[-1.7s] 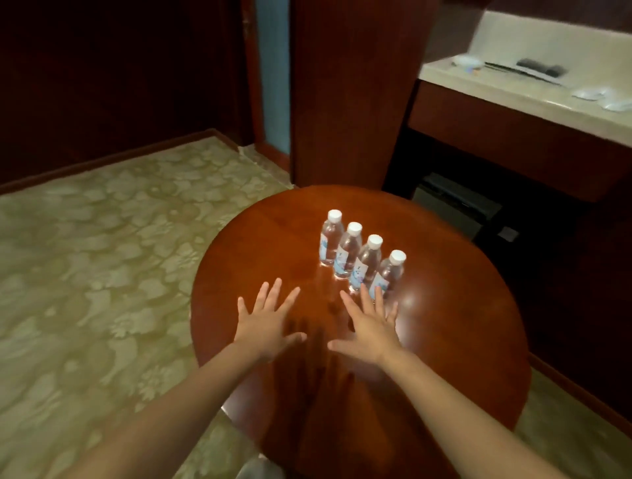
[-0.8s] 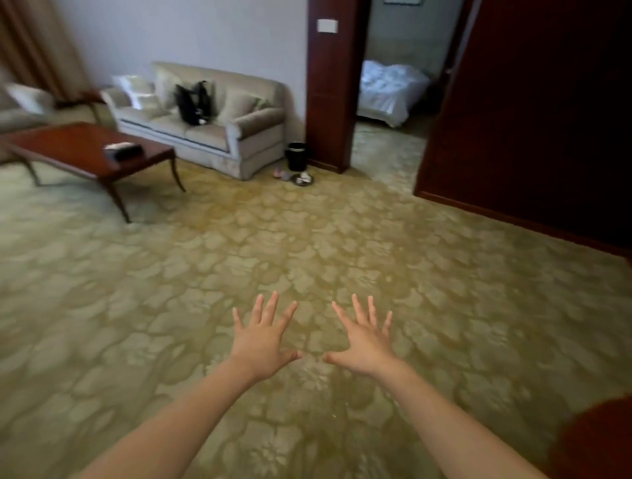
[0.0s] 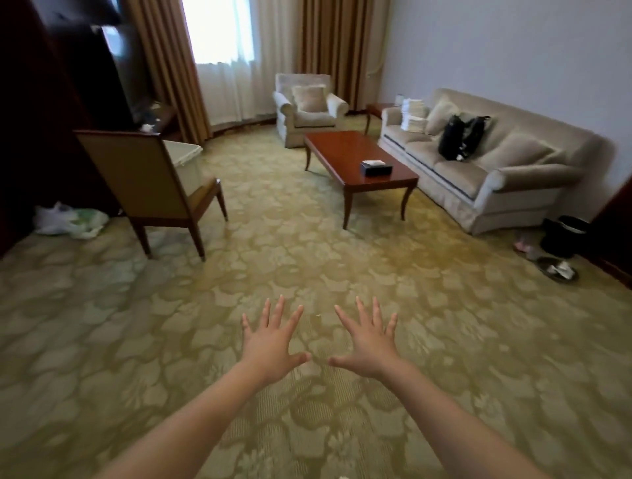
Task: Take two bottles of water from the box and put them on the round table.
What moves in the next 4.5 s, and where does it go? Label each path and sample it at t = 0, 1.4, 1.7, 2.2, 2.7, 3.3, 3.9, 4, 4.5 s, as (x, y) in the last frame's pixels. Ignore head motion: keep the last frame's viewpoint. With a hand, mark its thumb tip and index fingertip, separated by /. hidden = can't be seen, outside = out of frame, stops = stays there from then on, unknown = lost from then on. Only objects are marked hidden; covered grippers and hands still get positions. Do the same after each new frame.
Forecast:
left hand: (313, 351)/(300, 300) (240, 159)/(226, 145) (233, 140)/(218, 129) (211, 130)/(197, 121) (196, 124)/(182, 117) (190, 123)/(174, 121) (172, 129)/(158, 131) (170, 131)/(157, 134) (158, 146)/(151, 153)
right hand: (325, 357)/(338, 301) (245, 158)/(240, 142) (238, 139)/(231, 123) (217, 127)/(208, 113) (200, 119)/(191, 110) (189, 118)/(173, 112) (170, 126)/(151, 124) (168, 130)/(150, 129) (153, 146)/(139, 151)

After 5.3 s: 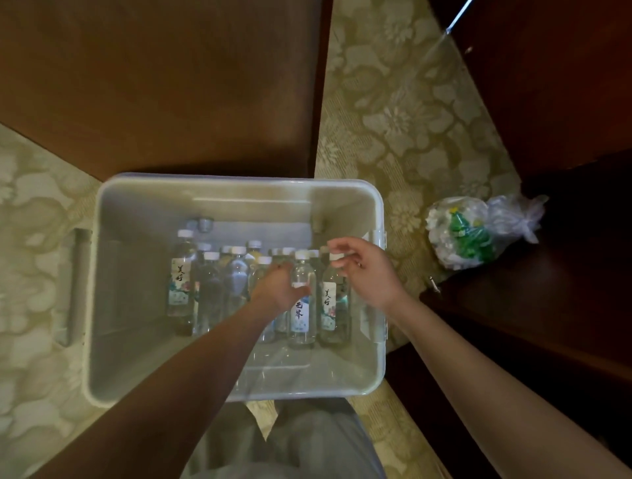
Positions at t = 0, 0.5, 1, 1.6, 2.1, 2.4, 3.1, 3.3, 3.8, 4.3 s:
water bottle with blue-patterned label: (302, 301) (309, 305) (272, 308) (263, 311) (258, 310) (261, 311) (123, 367) outside outside hidden
water bottle with pink and teal label: (335, 301) (335, 301) (335, 301) (335, 301) (323, 304) (318, 305) (183, 357) (51, 423) hidden hidden
left hand: (310, 285)/(294, 267) (322, 304)/(307, 276) (283, 297)/(265, 273) (268, 300)/(251, 282) (262, 301)/(242, 285) (267, 303)/(245, 282) (107, 343)/(106, 299) outside outside unknown
right hand: (350, 262)/(329, 247) (346, 266)/(323, 248) (307, 270)/(311, 238) (325, 285)/(324, 250) (319, 305)/(334, 268) (313, 306)/(323, 273) (183, 326)/(195, 265) (81, 378)/(94, 318) outside unknown

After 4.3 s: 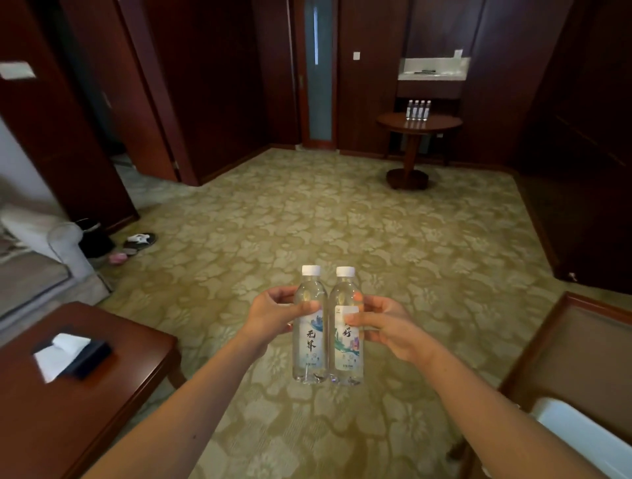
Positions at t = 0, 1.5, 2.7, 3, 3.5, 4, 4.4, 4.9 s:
water bottle with blue-patterned label: (310, 326) (405, 137) (441, 105) (442, 102) (447, 95) (446, 94) (446, 95) (443, 104)
water bottle with pink and teal label: (346, 327) (418, 138) (450, 103) (450, 100) (454, 93) (453, 94) (452, 96) (448, 104)
left hand: (319, 306)/(303, 292) (410, 132)/(405, 131) (443, 102)/(439, 102) (445, 99)/(441, 98) (449, 93)/(445, 92) (448, 94)/(445, 92) (448, 96)/(444, 95) (443, 107)/(440, 104)
right hand: (345, 325)/(346, 304) (418, 142)/(423, 139) (450, 106)/(451, 103) (450, 102)/(451, 100) (454, 96)/(455, 93) (452, 97)/(454, 94) (452, 99)/(453, 97) (448, 109)/(449, 106)

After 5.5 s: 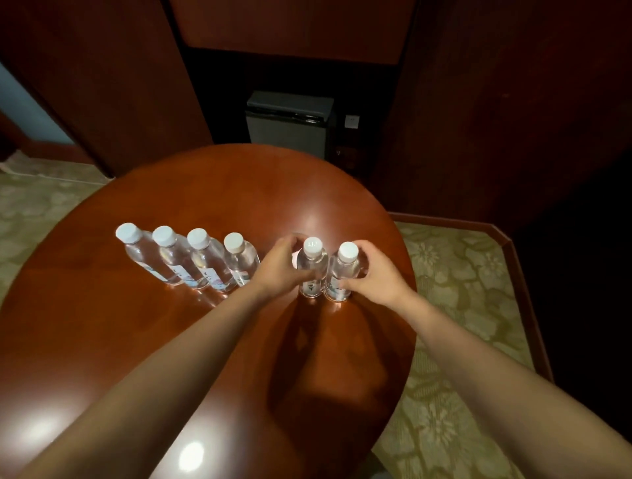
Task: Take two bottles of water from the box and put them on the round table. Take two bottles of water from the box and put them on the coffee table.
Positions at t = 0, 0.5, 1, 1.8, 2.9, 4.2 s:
water bottle with blue-patterned label: (312, 269) (311, 272) (280, 271) (269, 274) (255, 292) hidden
water bottle with pink and teal label: (343, 273) (341, 277) (309, 272) (297, 274) (290, 292) hidden
left hand: (320, 277)/(311, 244) (314, 253)/(314, 237) (282, 258)/(273, 240) (270, 261)/(272, 223) (201, 397)/(154, 342) unknown
right hand: (338, 286)/(345, 251) (348, 266)/(344, 254) (313, 263)/(310, 251) (297, 267)/(303, 230) (223, 402)/(215, 321) unknown

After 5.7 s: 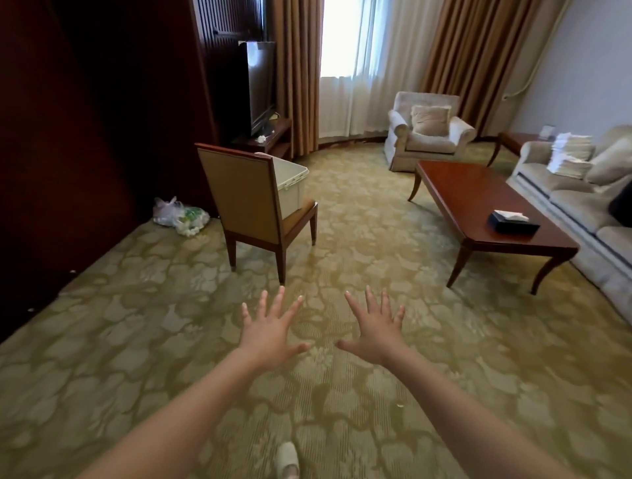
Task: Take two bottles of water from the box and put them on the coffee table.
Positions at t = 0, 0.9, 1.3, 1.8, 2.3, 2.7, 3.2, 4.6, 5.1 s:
left hand: (314, 342)/(301, 291) (340, 188)/(332, 168) (348, 169)/(339, 154) (343, 141)/(336, 129) (320, 135)/(310, 127) (305, 132)/(292, 126) (285, 145)/(271, 144) (254, 189)/(249, 201) (256, 181)/(253, 190)
right hand: (334, 338)/(348, 287) (347, 186)/(352, 166) (353, 168)/(354, 151) (347, 140)/(348, 126) (322, 133)/(317, 123) (305, 130)/(293, 121) (283, 141)/(268, 136) (256, 188)/(246, 193) (257, 185)/(246, 189)

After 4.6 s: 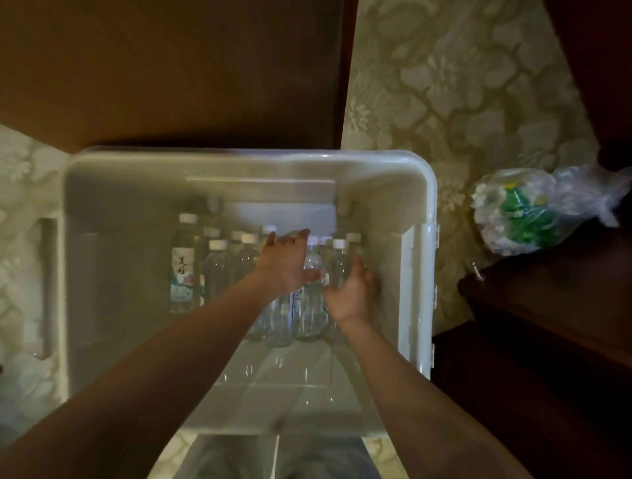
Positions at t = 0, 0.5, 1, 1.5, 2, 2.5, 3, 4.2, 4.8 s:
clear water bottle with white cap: (311, 294) (308, 294) (242, 312) outside outside outside outside outside outside
water bottle with pink and teal label: (338, 274) (339, 295) (287, 307) outside outside outside outside outside outside
left hand: (325, 270)/(305, 226) (323, 293)/(301, 248) (250, 317)/(234, 283) outside outside outside outside outside outside
right hand: (330, 287)/(353, 256) (324, 292)/(348, 257) (262, 324)/(290, 260) outside outside outside outside outside outside

